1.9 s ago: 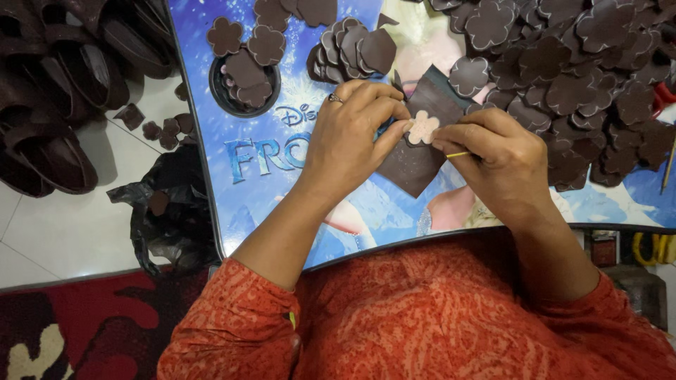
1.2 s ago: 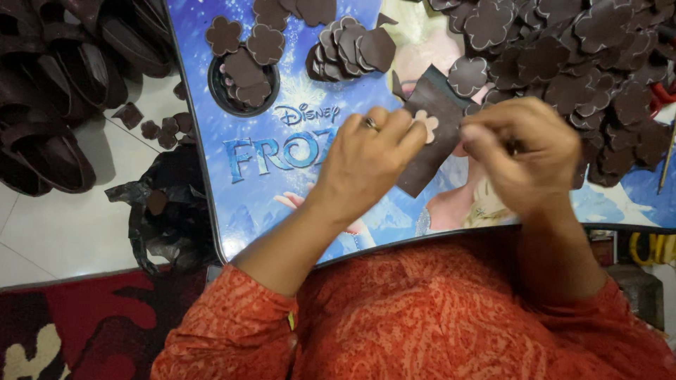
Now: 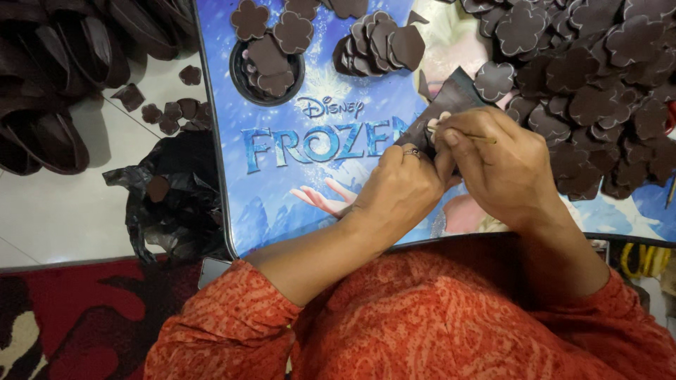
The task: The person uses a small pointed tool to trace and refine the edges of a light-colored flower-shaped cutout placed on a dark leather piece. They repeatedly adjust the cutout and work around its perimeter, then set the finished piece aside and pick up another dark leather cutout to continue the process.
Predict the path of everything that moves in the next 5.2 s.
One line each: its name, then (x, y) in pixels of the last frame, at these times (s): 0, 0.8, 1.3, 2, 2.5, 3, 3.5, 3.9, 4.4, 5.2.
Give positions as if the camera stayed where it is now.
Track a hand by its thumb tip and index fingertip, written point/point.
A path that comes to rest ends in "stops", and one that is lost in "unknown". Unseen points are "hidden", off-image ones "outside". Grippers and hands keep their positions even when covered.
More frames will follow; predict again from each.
light flower-shaped template: (439, 126) (443, 131) (443, 136) (442, 142) stops
thin yellow tracing tool: (471, 137) (477, 145) (491, 135) (489, 145) (485, 146) (493, 143) (496, 149) (504, 148) (493, 155) (494, 157)
small dark leather cutout: (434, 130) (437, 135) (438, 139) hidden hidden hidden hidden hidden hidden (442, 145)
left hand: (450, 173)/(432, 140) (454, 179)/(436, 139) (453, 185)/(431, 159) (447, 185)/(435, 146) (447, 186)/(435, 147) (447, 184)/(438, 141) (447, 188)/(442, 137) (444, 189)/(444, 137) (427, 157)/(440, 138) (427, 154)/(441, 138)
right hand: (448, 131)/(450, 127) (454, 140)/(455, 136) (466, 127)/(461, 133) (465, 134)/(464, 140) (464, 136)/(464, 139) (472, 129)/(473, 135) (475, 135)/(476, 139) (485, 134)/(483, 137) (472, 142)/(473, 149) (472, 143)/(473, 152)

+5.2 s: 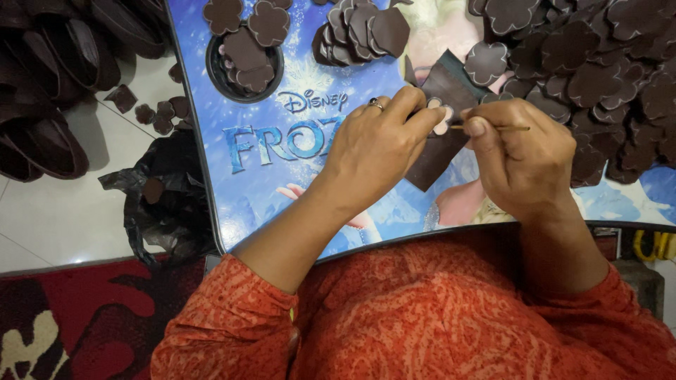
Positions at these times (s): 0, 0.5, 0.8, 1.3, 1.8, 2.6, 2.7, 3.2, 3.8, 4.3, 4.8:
light flower-shaped template: (439, 115) (439, 115) (439, 116) (438, 115) (438, 117) (432, 117) (432, 116) (426, 106) (411, 90) (433, 117) (434, 122)
thin yellow tracing tool: (496, 128) (487, 136) (498, 128) (478, 142) (487, 136) (472, 130) (475, 132) (526, 117) (464, 120) (456, 126) (448, 132)
left hand: (426, 130)/(439, 112) (423, 129)/(438, 109) (427, 127)/(435, 111) (425, 123)/(429, 112) (426, 123)/(429, 112) (422, 120)/(432, 109) (420, 119)/(432, 108) (420, 105)/(417, 83) (404, 86)/(402, 77) (423, 118)/(421, 107) (382, 52)/(373, 10)
right hand: (472, 114)/(474, 125) (457, 126)/(460, 127) (474, 112)/(473, 120) (444, 131)/(450, 128) (456, 122)/(459, 125) (442, 118)/(445, 118) (452, 119)/(455, 122) (522, 96)/(504, 89) (434, 127)/(451, 101) (459, 133)/(475, 101) (434, 125)/(440, 114)

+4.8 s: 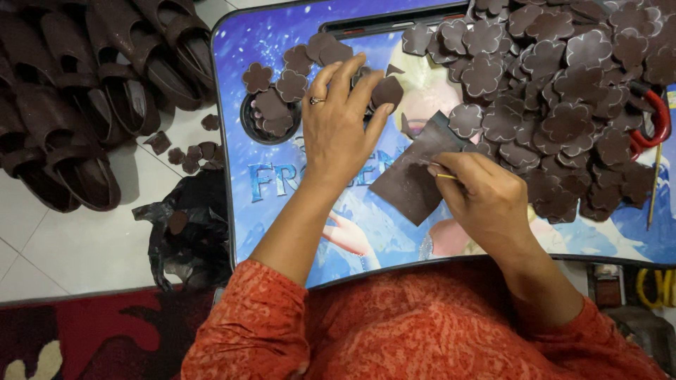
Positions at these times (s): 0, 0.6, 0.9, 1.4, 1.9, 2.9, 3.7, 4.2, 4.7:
light flower-shaped template: (435, 167) (436, 166) (459, 145) (470, 141) (465, 146) (434, 168) stops
thin yellow tracing tool: (448, 176) (447, 175) (484, 167) (503, 163) (521, 160) (466, 165) (476, 164) (478, 174) (469, 175)
small dark leather cutout: (387, 92) (377, 95) (399, 108) (433, 149) (439, 154) (433, 166) stops
left hand: (389, 107)/(381, 75) (365, 94)/(358, 86) (385, 116)/(380, 110) (416, 169)/(432, 129) (429, 188)/(427, 139) (418, 184)/(422, 150) (426, 182)/(418, 153) (426, 182)/(416, 155) (421, 185)/(419, 153)
right hand: (435, 170)/(440, 160) (434, 168)/(437, 157) (465, 150)/(466, 142) (492, 139)/(497, 135) (485, 142)/(490, 140) (444, 162)/(450, 152) (453, 155)/(458, 150) (457, 177)/(463, 155) (448, 180)/(451, 150)

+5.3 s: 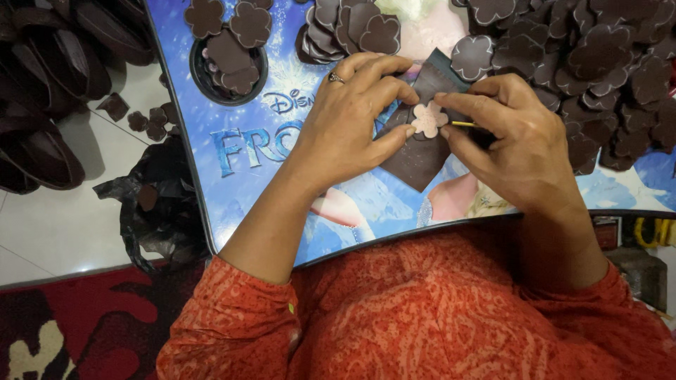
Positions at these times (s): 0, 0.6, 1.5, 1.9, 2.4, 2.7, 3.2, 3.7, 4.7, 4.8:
thin yellow tracing tool: (463, 125) (466, 122) (466, 120) (464, 122) (470, 104) (474, 92) (484, 114) (475, 120) (477, 111) (480, 111)
left hand: (407, 132)/(407, 104) (409, 131)/(408, 102) (406, 125)/(408, 99) (408, 125)/(410, 101) (412, 137)/(423, 113) (419, 149)/(424, 116) (429, 155)/(431, 121) (429, 161)/(432, 128) (424, 156)/(427, 122) (427, 155)/(427, 121)
right hand: (447, 129)/(445, 97) (452, 126)/(446, 97) (449, 122)/(448, 98) (448, 124)/(447, 100) (539, 90)/(512, 90) (510, 98)/(489, 109) (453, 107)/(455, 112) (446, 117)/(445, 120) (449, 103)/(453, 108) (449, 99)/(453, 105)

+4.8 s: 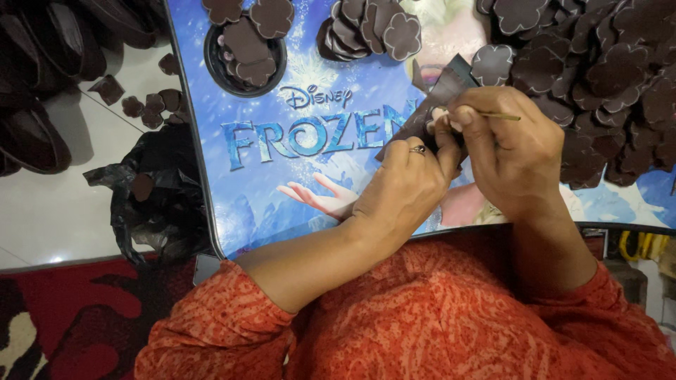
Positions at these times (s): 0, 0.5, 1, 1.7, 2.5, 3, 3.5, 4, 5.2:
thin yellow tracing tool: (489, 115) (496, 116) (483, 121) (503, 112) (507, 113) (502, 118) (497, 123) (501, 119) (476, 136)
left hand: (429, 156)/(432, 123) (426, 155)/(433, 124) (427, 161)/(433, 128) (427, 156)/(441, 113) (425, 153)/(441, 106) (426, 153)/(442, 107) (428, 136)/(437, 116) (421, 130)/(436, 109) (426, 123)/(427, 115)
right hand: (459, 102)/(462, 108) (471, 101)/(472, 109) (456, 108)/(458, 118) (478, 97)/(478, 106) (482, 100)/(484, 111) (479, 105)/(482, 116) (475, 113)/(481, 123) (473, 110)/(478, 120) (439, 128)/(446, 129)

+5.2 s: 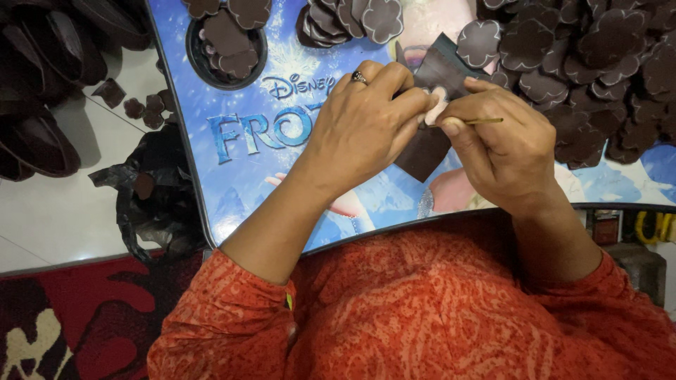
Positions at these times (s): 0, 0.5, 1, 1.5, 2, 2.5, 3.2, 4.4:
light flower-shaped template: (434, 106) (433, 102) (433, 102) (434, 105) (433, 105) (423, 103) (407, 82) (448, 97)
thin yellow tracing tool: (475, 121) (470, 122) (474, 121) (515, 91) (484, 101) (523, 99) (468, 106) (483, 105)
small dark leather cutout: (433, 112) (431, 111) (431, 110) (434, 109) (433, 110) (427, 109) (442, 80) hidden
left hand: (424, 111)/(425, 102) (419, 109)/(434, 95) (420, 108)/(430, 97) (415, 116)/(435, 97) (413, 116)/(426, 103) (424, 115)/(413, 86) (405, 81)/(406, 65) (371, 38)/(376, 7)
right hand: (437, 114)/(444, 115) (435, 111)/(437, 112) (436, 108)/(440, 108) (488, 78)/(480, 85) (454, 89)/(458, 94) (519, 90)/(495, 75) (442, 105)/(457, 90) (459, 96)/(465, 89)

